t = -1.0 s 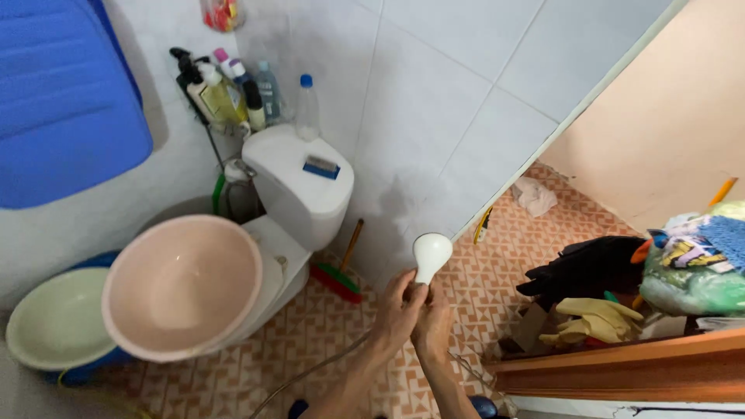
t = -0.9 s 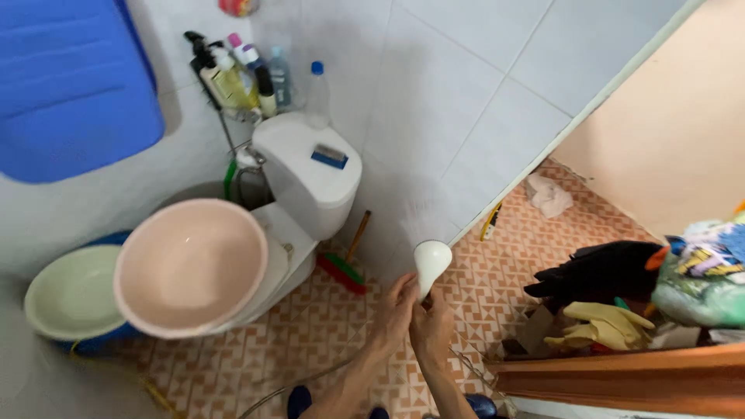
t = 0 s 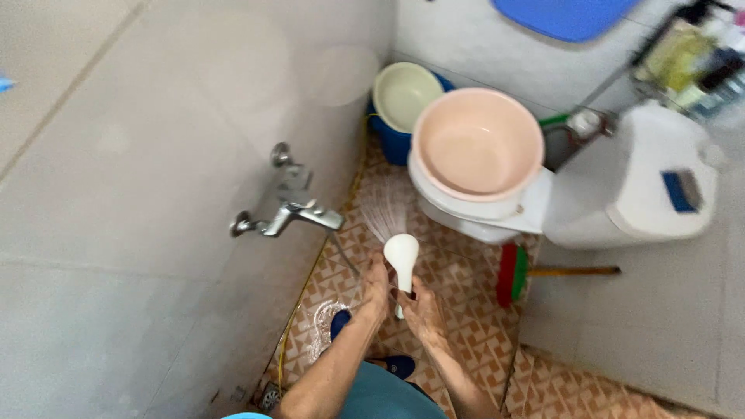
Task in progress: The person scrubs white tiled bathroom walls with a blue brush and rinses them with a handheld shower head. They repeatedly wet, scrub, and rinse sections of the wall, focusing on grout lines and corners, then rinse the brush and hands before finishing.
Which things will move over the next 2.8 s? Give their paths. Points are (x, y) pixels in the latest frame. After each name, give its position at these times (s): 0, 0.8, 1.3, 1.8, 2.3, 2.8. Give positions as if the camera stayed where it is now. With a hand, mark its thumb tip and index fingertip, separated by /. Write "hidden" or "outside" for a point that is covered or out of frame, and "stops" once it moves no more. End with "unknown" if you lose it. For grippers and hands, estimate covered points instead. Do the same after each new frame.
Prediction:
white handheld shower head: (403, 264) (326, 213) (284, 174) (281, 170) (278, 183) (278, 183)
left hand: (381, 252)/(386, 252) (298, 209)/(304, 224) (268, 222)/(260, 207) (263, 206)/(257, 188) (295, 206)/(283, 191) (455, 271)/(459, 245)
right hand: (401, 292)/(403, 281) (309, 239)/(316, 232) (256, 186)/(274, 181) (250, 221)/(256, 199) (296, 214)/(304, 194) (491, 267)/(491, 248)

